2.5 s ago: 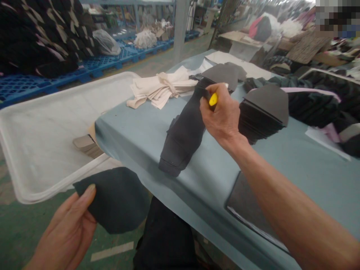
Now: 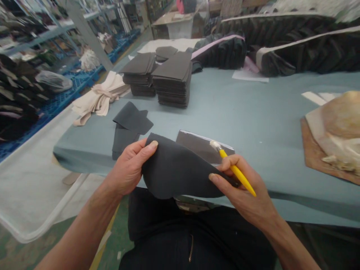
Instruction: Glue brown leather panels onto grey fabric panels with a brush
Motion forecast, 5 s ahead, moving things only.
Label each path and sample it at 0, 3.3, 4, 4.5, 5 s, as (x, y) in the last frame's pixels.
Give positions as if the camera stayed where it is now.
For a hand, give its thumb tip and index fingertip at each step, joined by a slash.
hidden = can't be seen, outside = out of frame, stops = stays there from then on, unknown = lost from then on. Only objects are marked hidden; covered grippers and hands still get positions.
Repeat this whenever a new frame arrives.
yellow-handled glue brush: (232, 167) (205, 138) hidden (273, 125) (263, 133)
brown leather panel with dark backing: (179, 171) (127, 159) (234, 138) (208, 146) (204, 143)
left hand: (164, 143)/(168, 149) (83, 122)/(49, 115) (206, 150)/(211, 153) (184, 141)/(187, 138) (186, 140)/(184, 137)
right hand: (210, 174)/(221, 174) (172, 144)/(187, 153) (225, 91)/(265, 68) (242, 133)/(256, 131) (240, 141)/(248, 140)

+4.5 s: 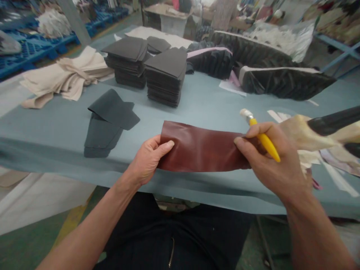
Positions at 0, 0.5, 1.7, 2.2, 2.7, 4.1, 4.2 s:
yellow-handled glue brush: (260, 135) (248, 140) (235, 142) (239, 142) (238, 142) (234, 145) (234, 145)
brown leather panel with dark backing: (201, 149) (196, 146) (195, 147) (197, 148) (197, 148) (194, 149) (194, 149)
right hand: (234, 139)/(245, 139) (228, 146)/(235, 146) (218, 145)/(230, 146) (220, 146)/(236, 143) (221, 147)/(235, 144) (217, 148)/(233, 145) (217, 147)/(232, 145)

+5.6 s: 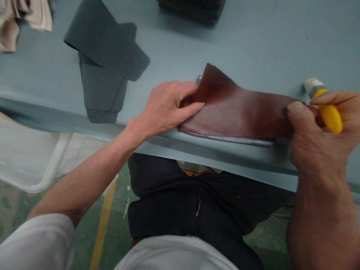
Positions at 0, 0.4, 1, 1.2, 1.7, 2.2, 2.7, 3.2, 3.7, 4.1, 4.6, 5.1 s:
yellow-handled glue brush: (324, 103) (323, 102) (325, 102) (328, 103) (329, 109) (331, 109) (340, 107) (341, 112) stops
left hand: (199, 105)/(191, 108) (199, 105)/(191, 107) (198, 105)/(187, 106) (197, 106)/(186, 106) (197, 105)/(186, 105) (194, 109)/(188, 106) (192, 111)/(190, 108) stops
right hand: (288, 109)/(302, 102) (289, 109)/(302, 104) (285, 102)/(306, 103) (286, 103)/(305, 104) (286, 114)/(307, 108) (283, 114)/(305, 113) (285, 117)/(307, 113) (288, 117)/(305, 115) (288, 120)/(306, 117) (284, 123)/(302, 118) (279, 125)/(296, 119) (280, 125)/(296, 121)

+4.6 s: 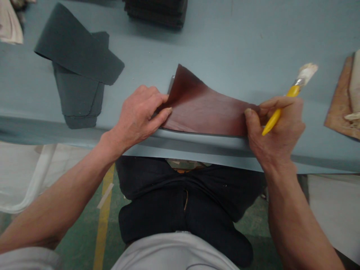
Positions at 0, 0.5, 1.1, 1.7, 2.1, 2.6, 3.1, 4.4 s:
yellow-handled glue brush: (290, 96) (291, 96) (291, 95) (291, 95) (292, 94) (294, 96) (294, 93) (288, 87)
brown leather panel with dark backing: (205, 110) (205, 109) (205, 110) (205, 110) (204, 109) (199, 109) (199, 106) (197, 105)
left hand: (170, 110)/(172, 106) (169, 110)/(170, 106) (169, 110)/(172, 106) (170, 110)/(171, 107) (170, 110)/(171, 107) (169, 108)/(163, 104) (167, 108)/(164, 103) (164, 106)/(158, 103)
right hand: (247, 114)/(259, 107) (249, 113)/(259, 108) (248, 114)/(259, 109) (248, 114)/(262, 109) (245, 116)/(257, 109) (258, 112)/(264, 109) (251, 113)/(264, 105) (249, 109)/(253, 105)

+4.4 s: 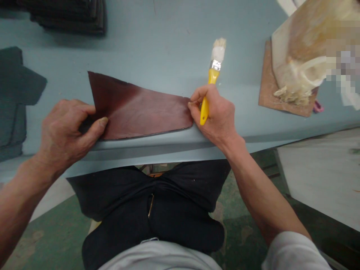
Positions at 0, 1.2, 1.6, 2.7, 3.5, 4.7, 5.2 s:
yellow-handled glue brush: (212, 80) (211, 82) (211, 82) (211, 82) (210, 66) (181, 71) (164, 64)
left hand: (104, 119)/(101, 116) (103, 120)/(102, 116) (103, 119)/(100, 115) (104, 120)/(102, 113) (110, 122)/(107, 117) (108, 123)/(111, 118) (109, 123)/(113, 119)
right hand: (190, 106)/(191, 102) (192, 106)/(191, 102) (191, 106)/(191, 102) (194, 107)/(192, 102) (179, 98)/(182, 92) (164, 98)/(163, 93) (146, 94)/(145, 87)

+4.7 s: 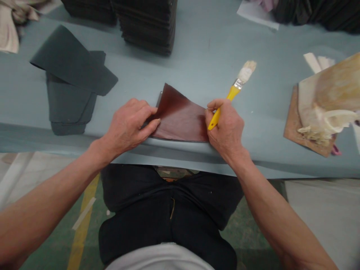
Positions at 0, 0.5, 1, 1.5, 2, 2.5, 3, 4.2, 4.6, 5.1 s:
yellow-handled glue brush: (232, 94) (225, 87) (214, 91) stops
right hand: (209, 111)/(208, 107) (199, 105)/(200, 100) (189, 110)/(191, 105) (191, 111)/(192, 105) stops

